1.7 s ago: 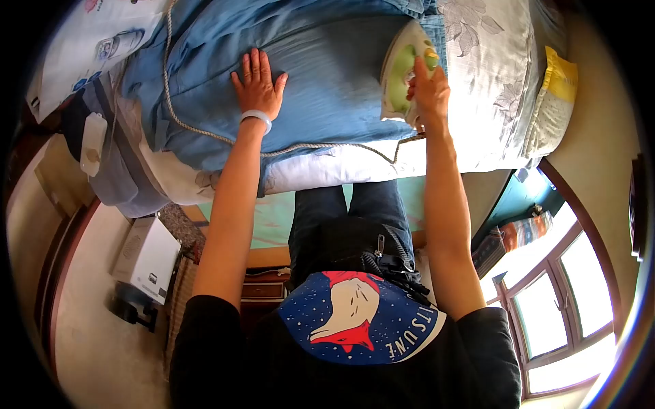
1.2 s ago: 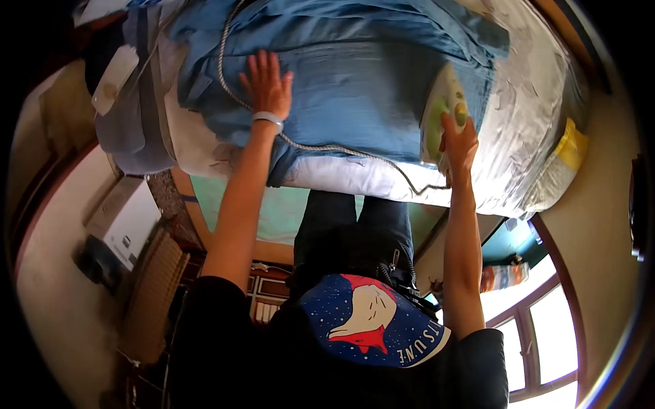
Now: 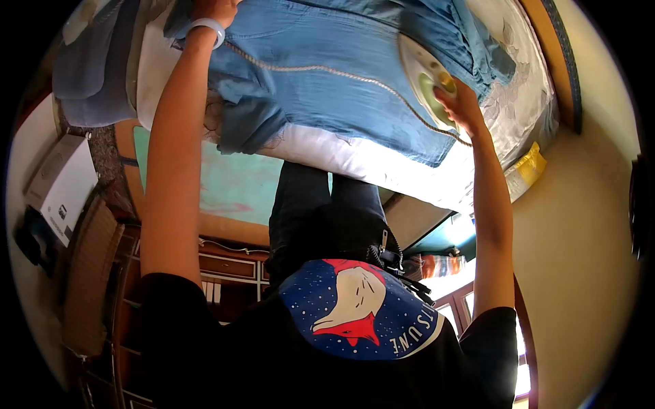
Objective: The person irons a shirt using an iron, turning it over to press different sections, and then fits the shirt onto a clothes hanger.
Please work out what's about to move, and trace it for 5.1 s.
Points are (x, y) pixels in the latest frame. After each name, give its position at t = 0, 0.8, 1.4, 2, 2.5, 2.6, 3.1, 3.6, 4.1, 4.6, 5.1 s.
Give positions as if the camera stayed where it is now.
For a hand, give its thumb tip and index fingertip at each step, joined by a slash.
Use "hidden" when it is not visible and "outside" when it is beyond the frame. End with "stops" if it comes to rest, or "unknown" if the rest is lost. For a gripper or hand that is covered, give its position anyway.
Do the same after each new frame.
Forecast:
white and green corded iron: (430, 82) (408, 144) (412, 136) (446, 155) (448, 156) (438, 152) (336, 136) (351, 136) (349, 137) (478, 164) (505, 152)
blue denim button-up shirt: (333, 61) (347, 71) (352, 72) (355, 69) (353, 76) (352, 81) (352, 77) (344, 78) (345, 70) (352, 63) (383, 77)
left hand: outside (309, 133)/(319, 112) (288, 127)/(294, 122) (290, 118)/(293, 113) (281, 128)/(288, 118) (277, 133)/(282, 120) (272, 141)/(264, 131) (221, 92)/(213, 96) (217, 102)/(210, 105) (207, 107)/(197, 105) (205, 143)/(195, 140)
right hand: (434, 90)/(438, 81) (410, 141)/(408, 147) (410, 126)/(406, 128) (445, 154)/(446, 152) (444, 164)/(450, 157) (429, 173)/(438, 161) (330, 153)/(338, 138) (355, 155)/(362, 139) (348, 155)/(355, 138) (476, 173)/(479, 167) (506, 146)/(513, 151)

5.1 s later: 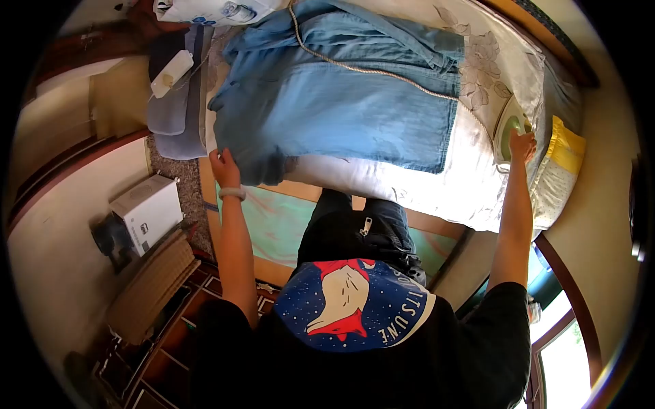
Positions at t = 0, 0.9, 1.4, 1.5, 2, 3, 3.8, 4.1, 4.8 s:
blue denim button-up shirt: (336, 97) (339, 115) (321, 125) (316, 130) (290, 142) (75, 269) (219, 260) (219, 231) (226, 210)
left hand: (225, 149)/(222, 150) (295, 237)/(292, 230) (275, 162)/(281, 161) (283, 163)/(285, 163) (252, 205)/(257, 183) unknown
right hand: (514, 128)/(527, 133) (305, 164)/(295, 153) (301, 200)/(286, 189) (299, 206)/(284, 196) (283, 184)/(263, 170) unknown

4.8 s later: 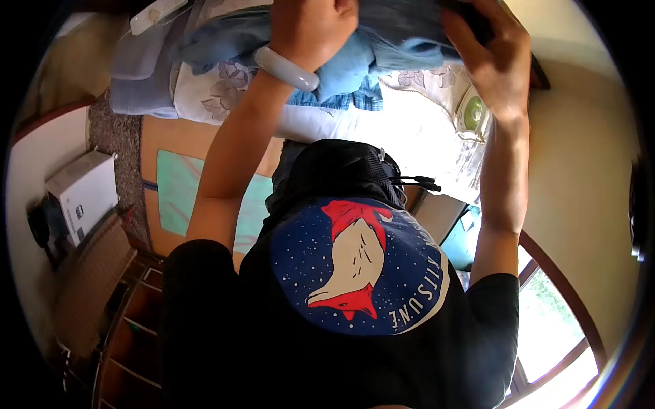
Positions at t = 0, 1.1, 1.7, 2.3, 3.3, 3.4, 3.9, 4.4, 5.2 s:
blue denim button-up shirt: (353, 51) (334, 57) (344, 60) (344, 46) (387, 36) (399, 35) outside (377, 2) (336, 43)
left hand: outside (254, 83)/(236, 76) (281, 64)/(277, 60) (252, 56)/(254, 60) (323, 30)/(335, 15) outside unknown
right hand: (456, 14)/outside (409, 89)/(410, 82) (413, 107)/(418, 110) (433, 95)/(437, 93) (510, 80)/(518, 75) (521, 76)/(527, 71) unknown

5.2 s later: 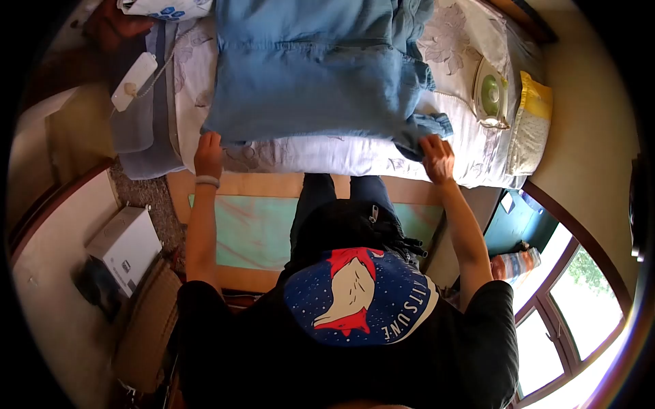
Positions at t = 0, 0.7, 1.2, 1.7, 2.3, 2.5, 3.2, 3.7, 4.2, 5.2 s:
blue denim button-up shirt: (317, 72) (330, 75) (337, 69) (289, 123) (369, 61) (352, 75) (349, 80) (327, 90) (323, 93) (319, 102)
left hand: (215, 144)/(217, 137) (296, 91)/(295, 81) (312, 8)/(312, 17) (222, 125)/(226, 121) outside (341, 28)/(326, 20) (326, 121)/(312, 107) (236, 109)/(223, 103) (216, 74)/(207, 75) (207, 82)/(200, 83)
right hand: (429, 150)/(421, 141) (425, 51)/(439, 47) (359, 126)/(343, 124) (371, 83)/(370, 72) (455, 8)/(457, 4) (417, 64)/(424, 46) (410, 111)/(422, 102) (422, 161)/(424, 150) (426, 78)/(428, 69) (459, 27)/(463, 26)

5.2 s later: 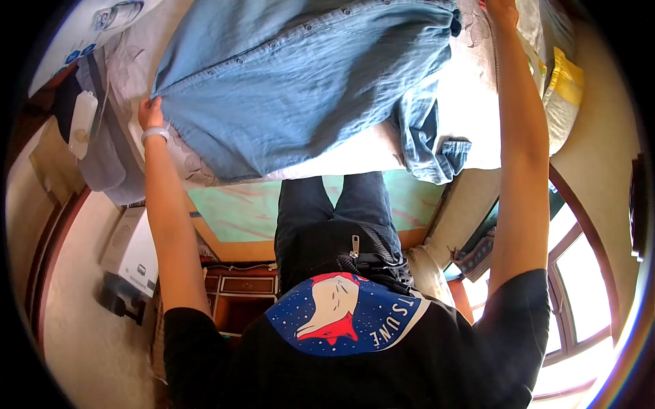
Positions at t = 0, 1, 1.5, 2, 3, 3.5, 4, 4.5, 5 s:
blue denim button-up shirt: (302, 77) (347, 71) (368, 65) (407, 70) (387, 61) (339, 81) (325, 85) (316, 85) (309, 90)
left hand: (159, 95)/(152, 97) (439, 41)/(417, 34) (455, 64)/(436, 44) (479, 36)/(481, 42) (368, 28)/(362, 14) (257, 98)/(251, 84) (213, 59)/(205, 54) (227, 175)/(220, 176) (208, 180)/(199, 182)
right hand: outside (433, 94)/(440, 79) (414, 118)/(416, 102) (444, 116)/(444, 110) (455, 145)/(461, 140) (424, 39)/(421, 32) (443, 35)/(448, 24) (395, 154)/(393, 142) (411, 159)/(407, 147)

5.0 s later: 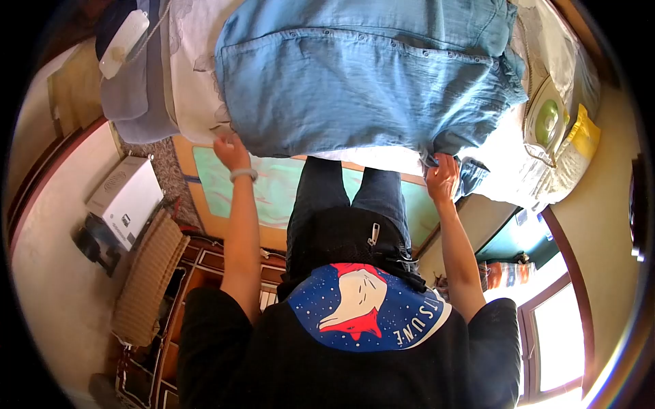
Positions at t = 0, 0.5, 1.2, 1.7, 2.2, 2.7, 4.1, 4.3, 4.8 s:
blue denim button-up shirt: (363, 77) (358, 75) (341, 64) (341, 59) (341, 61) (343, 74) (363, 73) (367, 78) (370, 80)
left hand: (234, 134)/(224, 134) (230, 46)/(225, 48) (216, 63)/(216, 62) (205, 41)/(203, 41) (204, 38)/(200, 40) (240, 124)/(237, 126) (229, 46)/(211, 36) (232, 42)/(223, 38) (298, 35)/(303, 25)
right hand: (436, 166)/(436, 154) (428, 103)/(426, 93) (465, 63)/(460, 54) (483, 57)/(483, 52) (484, 53)/(485, 51) (379, 137)/(375, 129) (500, 90)/(525, 101) (509, 93)/(517, 92) (478, 76)/(483, 64)

